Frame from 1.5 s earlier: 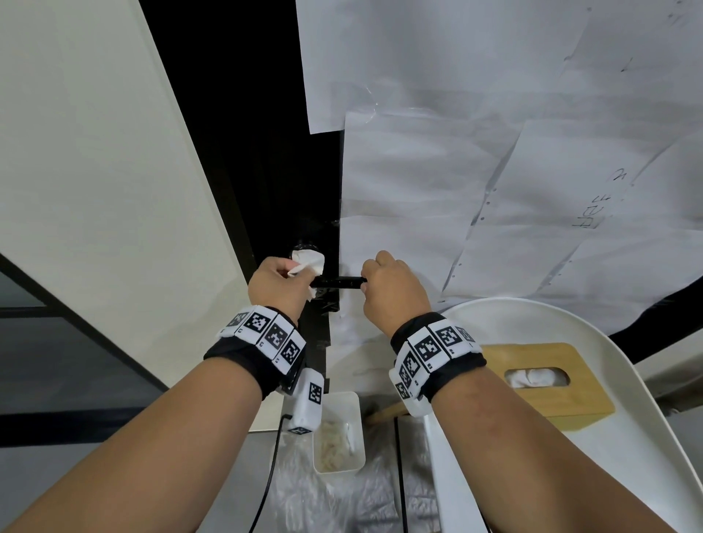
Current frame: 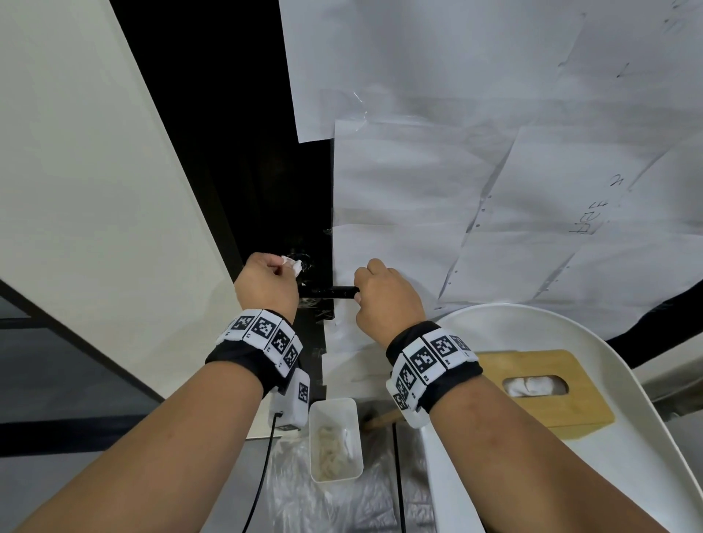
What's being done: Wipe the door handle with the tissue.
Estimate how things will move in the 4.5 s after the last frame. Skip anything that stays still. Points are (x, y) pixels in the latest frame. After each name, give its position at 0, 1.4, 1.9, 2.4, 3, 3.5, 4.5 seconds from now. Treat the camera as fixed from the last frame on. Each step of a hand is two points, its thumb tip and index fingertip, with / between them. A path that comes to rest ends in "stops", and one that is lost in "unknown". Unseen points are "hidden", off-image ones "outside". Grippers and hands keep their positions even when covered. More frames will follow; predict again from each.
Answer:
crumpled white tissue: (293, 265) (297, 261) (312, 274) (314, 282) (287, 293) (285, 311) (290, 271)
left hand: (284, 260)/(281, 262) (291, 254)/(292, 248) (299, 270)/(305, 264) (296, 274)/(302, 276) (280, 295)/(287, 291) (284, 293)/(285, 295) (278, 272)/(291, 265)

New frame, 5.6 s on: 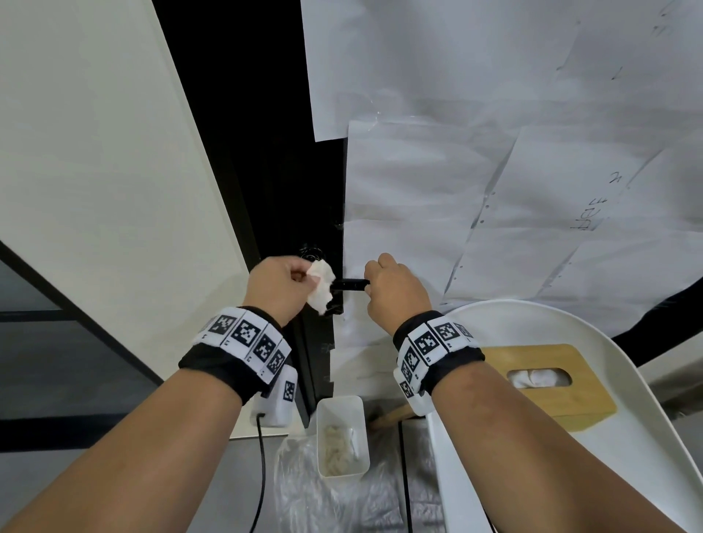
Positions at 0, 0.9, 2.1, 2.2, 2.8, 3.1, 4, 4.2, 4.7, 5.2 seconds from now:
crumpled white tissue: (320, 286) (300, 298) (300, 265) (301, 260) (308, 252) (306, 257) (310, 258) (294, 250) (324, 259) (326, 261)
left hand: (314, 276)/(319, 272) (277, 280)/(281, 287) (293, 267)/(283, 265) (292, 264)/(286, 256) (306, 260)/(313, 267) (306, 258)/(312, 261) (297, 263)/(302, 260) (294, 263)/(291, 253) (323, 271)/(320, 270) (330, 275)/(318, 273)

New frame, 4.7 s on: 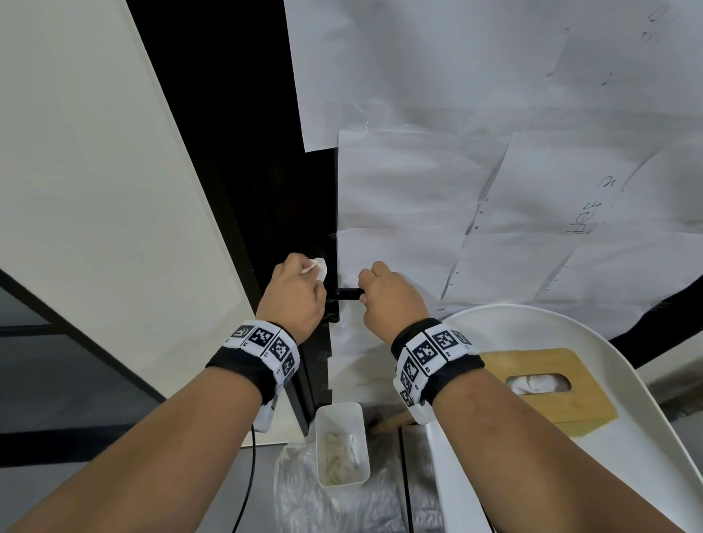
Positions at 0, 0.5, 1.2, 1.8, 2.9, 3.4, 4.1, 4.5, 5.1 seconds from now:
crumpled white tissue: (317, 268) (320, 270) (306, 265) (307, 266) (292, 265) (302, 252) (306, 255) (290, 267) (321, 268)
left hand: (317, 281)/(314, 279) (324, 285)/(312, 282) (319, 279)/(309, 273) (316, 281)/(307, 270) (279, 265)/(278, 256) (298, 260)/(300, 251) (294, 263)/(303, 254) (290, 272)/(295, 273) (302, 275)/(317, 272)

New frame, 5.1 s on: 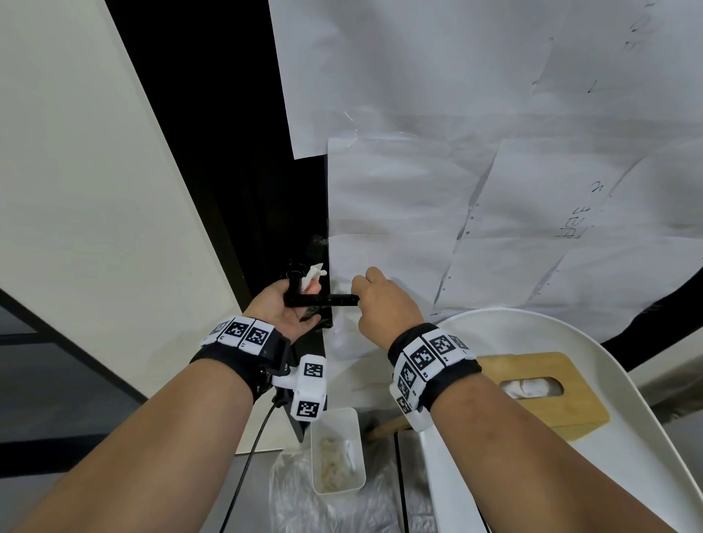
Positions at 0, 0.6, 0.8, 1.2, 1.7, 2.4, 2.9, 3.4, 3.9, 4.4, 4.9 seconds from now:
crumpled white tissue: (313, 274) (290, 269) (297, 272) (305, 289) (293, 310) (331, 301) (308, 298) (309, 298) (377, 304) (315, 314) (330, 301)
left hand: (294, 281)/(309, 278) (290, 266)/(289, 283) (300, 278)/(299, 274) (293, 282)/(291, 289) (290, 302)/(290, 303) (287, 284)/(291, 273) (296, 289)/(296, 275) (296, 289)/(299, 276) (297, 290)/(304, 277) (297, 292)/(303, 277) (315, 280)/(320, 270)
right hand: (373, 306)/(361, 299) (375, 308)/(361, 299) (375, 307)/(361, 299) (375, 308)/(360, 299) (375, 307)/(361, 299) (347, 295)/(333, 282) (329, 307)/(317, 301) (334, 311)/(318, 302) (383, 304)/(374, 300) (319, 321)/(319, 312) (356, 305)/(334, 296)

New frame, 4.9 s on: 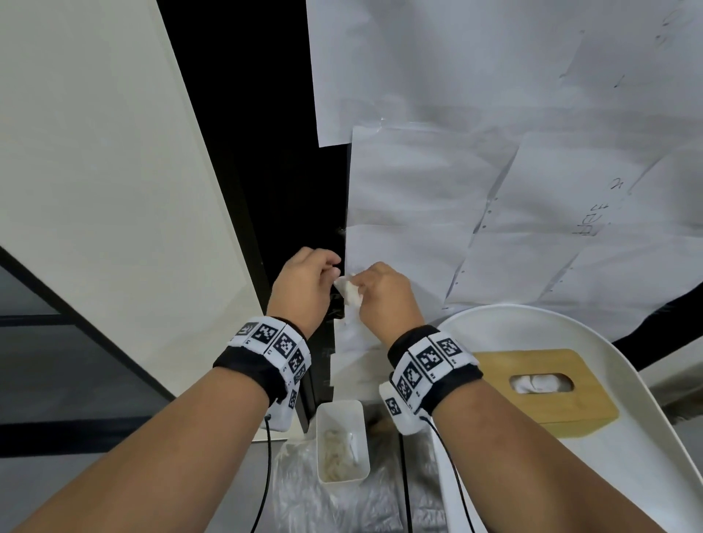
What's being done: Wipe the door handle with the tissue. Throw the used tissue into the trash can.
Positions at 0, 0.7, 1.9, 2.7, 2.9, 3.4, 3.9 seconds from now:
crumpled white tissue: (347, 290) (335, 288) (312, 289) (331, 356) (338, 375) (339, 412) (342, 449)
left hand: (333, 268)/(337, 259) (331, 293)/(333, 283) (305, 296)/(309, 283) (326, 364)/(325, 355) (330, 381)/(333, 372) (328, 420)/(331, 415) (322, 445)/(329, 428)
right hand: (372, 295)/(351, 285) (392, 291)/(381, 293) (393, 320)/(379, 281) (342, 365)/(339, 347) (344, 382)/(344, 364) (349, 419)/(345, 407) (354, 443)/(351, 415)

